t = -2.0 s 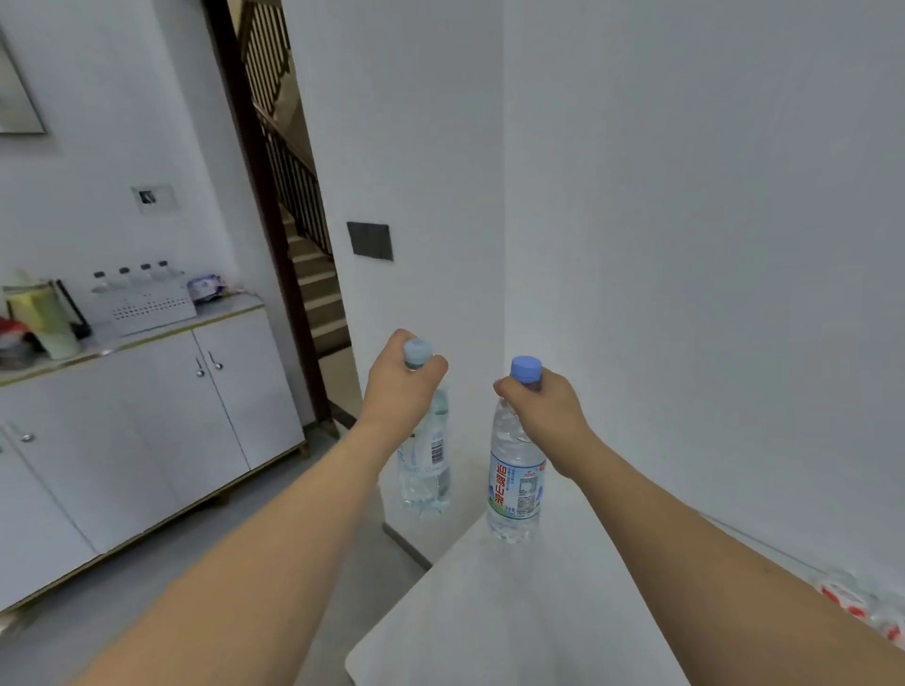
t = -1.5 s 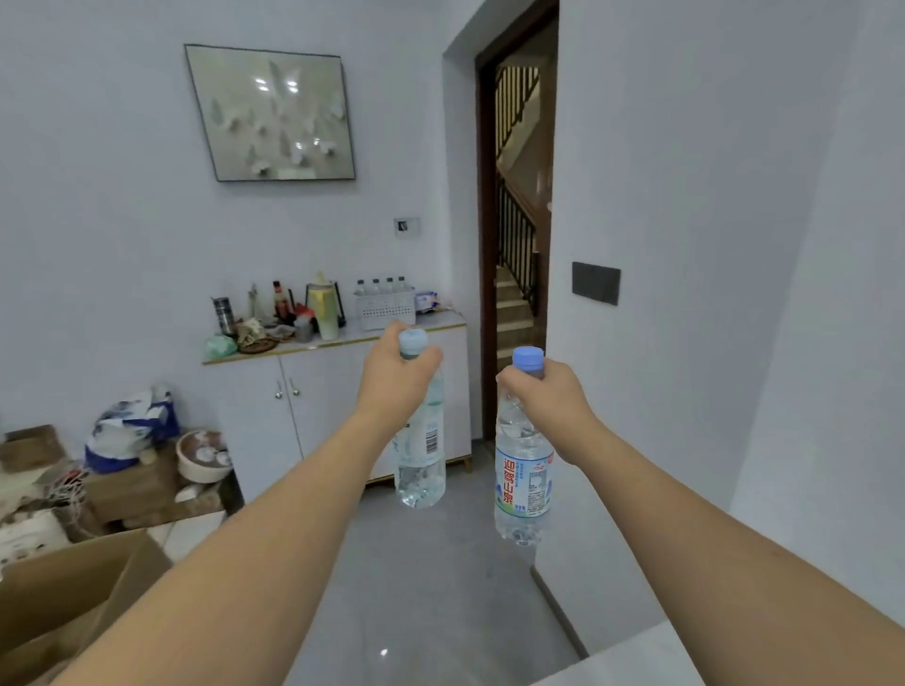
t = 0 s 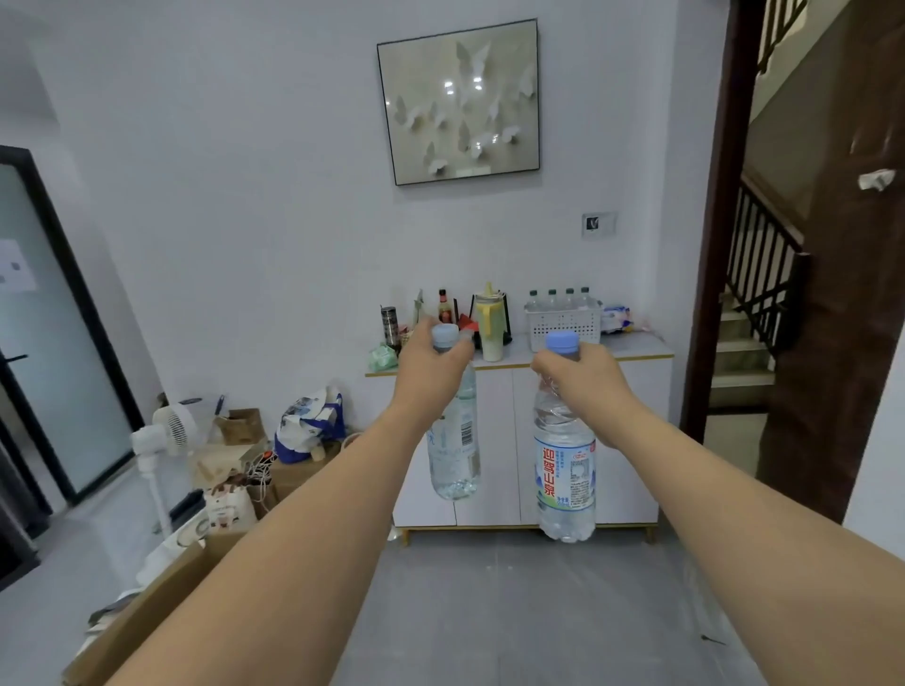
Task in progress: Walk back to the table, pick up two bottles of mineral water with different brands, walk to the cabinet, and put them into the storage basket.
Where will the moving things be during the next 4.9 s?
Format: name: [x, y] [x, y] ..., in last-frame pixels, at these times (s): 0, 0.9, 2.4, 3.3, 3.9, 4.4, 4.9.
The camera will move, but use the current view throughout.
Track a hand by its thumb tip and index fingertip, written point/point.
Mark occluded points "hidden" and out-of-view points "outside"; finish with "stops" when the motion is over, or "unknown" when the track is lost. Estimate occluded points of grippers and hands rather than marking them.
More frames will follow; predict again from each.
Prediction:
water bottle with pale blue cap: [452, 420] [496, 322] [530, 267] [546, 278] [542, 309] stops
water bottle with blue cap and red-lettered label: [564, 443] [562, 320] [562, 264] [567, 272] [561, 299] [559, 305] [558, 297]
left hand: [465, 336]/[453, 343] [504, 283]/[497, 283] [528, 244]/[523, 245] [544, 260]/[539, 260] [544, 298]/[537, 296] [545, 303]/[541, 299] [543, 289]/[538, 288]
right hand: [537, 362]/[542, 371] [549, 289]/[555, 294] [550, 249]/[551, 254] [558, 262]/[561, 267] [551, 299]/[562, 299] [548, 303]/[552, 303] [559, 291]/[564, 289]

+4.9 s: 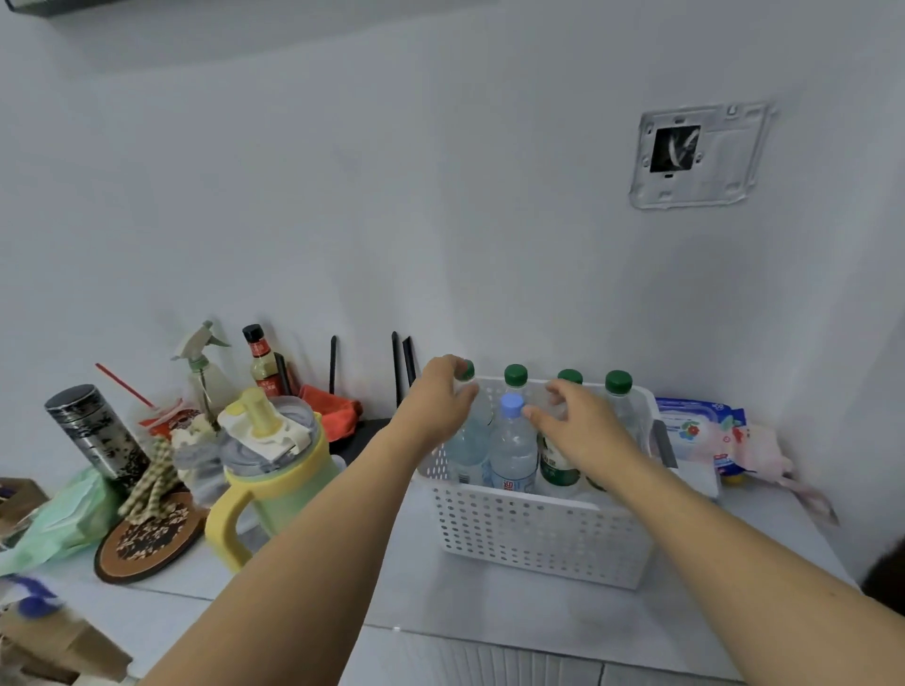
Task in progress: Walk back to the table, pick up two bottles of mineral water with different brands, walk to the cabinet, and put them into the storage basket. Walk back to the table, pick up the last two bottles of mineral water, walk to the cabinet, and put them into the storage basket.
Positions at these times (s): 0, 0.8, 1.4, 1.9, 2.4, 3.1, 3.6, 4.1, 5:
left hand: [474, 382]/[465, 365] [862, 419]/[866, 367] unknown
right hand: [522, 406]/[544, 380] outside unknown

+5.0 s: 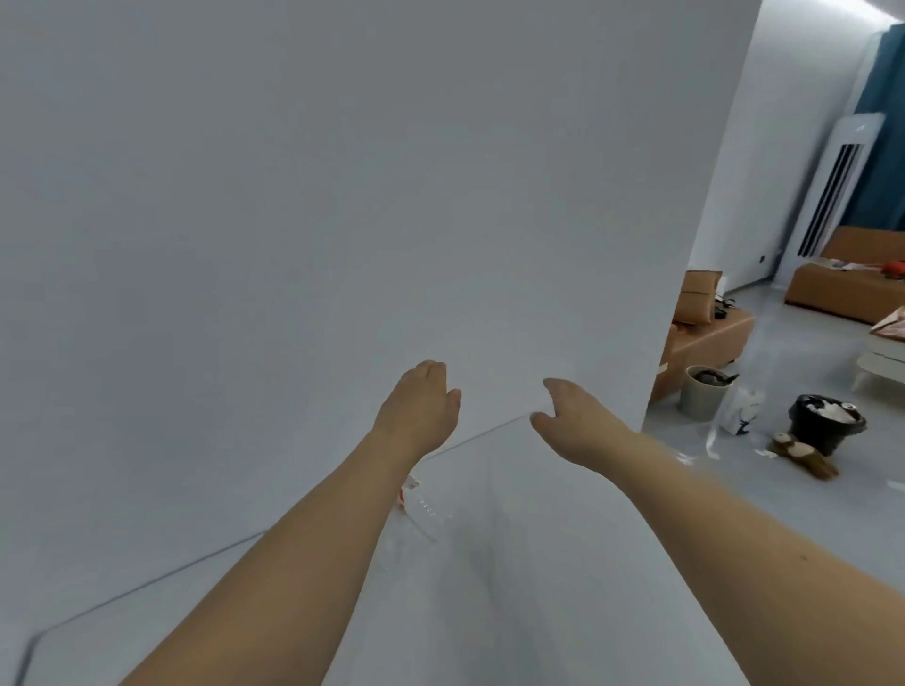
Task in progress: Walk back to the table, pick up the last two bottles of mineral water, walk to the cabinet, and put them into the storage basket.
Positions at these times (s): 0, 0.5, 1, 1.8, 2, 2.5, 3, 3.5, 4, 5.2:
white-capped water bottle with red and white label: [364, 513] [364, 513] [378, 524] [333, 486] [301, 463] outside hidden hidden hidden hidden
white-capped water bottle with red and white label: [420, 509] [420, 509] [410, 505] [397, 450] [372, 432] [53, 552] hidden hidden hidden hidden
left hand: [452, 388]/[438, 365] [361, 432]/[347, 436] [385, 494]/[355, 501] [337, 462]/[319, 458] [289, 424]/[269, 426] outside unknown
right hand: [536, 408]/[549, 379] [431, 434]/[437, 421] [396, 501]/[411, 491] [392, 445]/[384, 441] [367, 424]/[352, 435] outside unknown

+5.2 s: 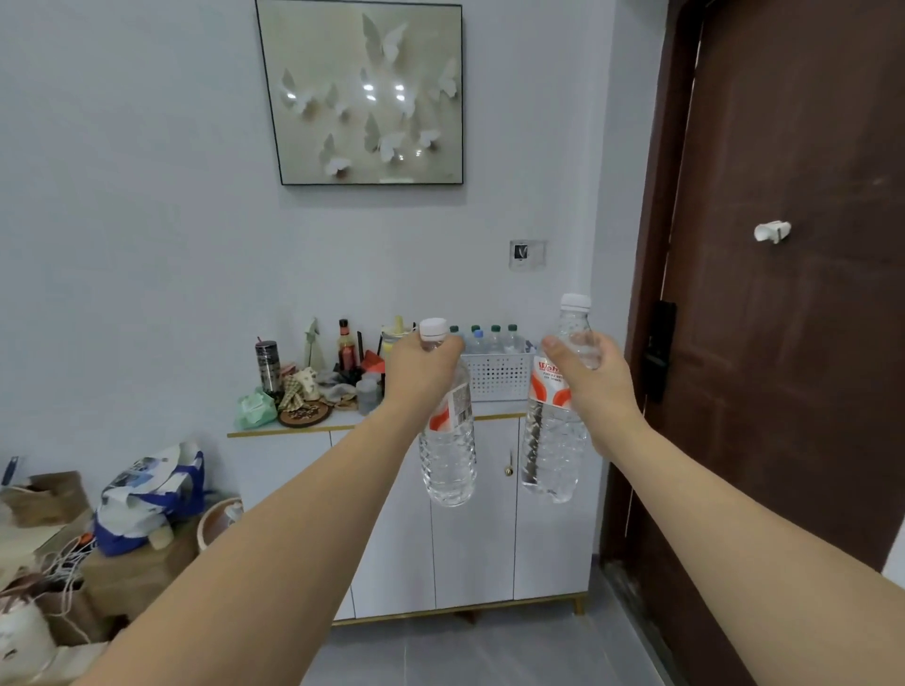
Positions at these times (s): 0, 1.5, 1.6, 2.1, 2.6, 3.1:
white-capped water bottle with red and white label: [445, 416] [467, 297] [470, 292] [481, 288] [500, 315] [497, 344]
white-capped water bottle with red and white label: [559, 402] [511, 300] [509, 296] [512, 294] [518, 315] [516, 340]
left hand: [455, 338]/[450, 350] [473, 259]/[470, 265] [475, 255]/[472, 261] [486, 257]/[483, 260] [511, 293]/[503, 297] [507, 334]/[500, 327]
right hand: [548, 332]/[570, 330] [509, 262]/[511, 268] [509, 260]/[510, 265] [512, 264]/[514, 265] [515, 290]/[515, 291] [510, 323]/[509, 320]

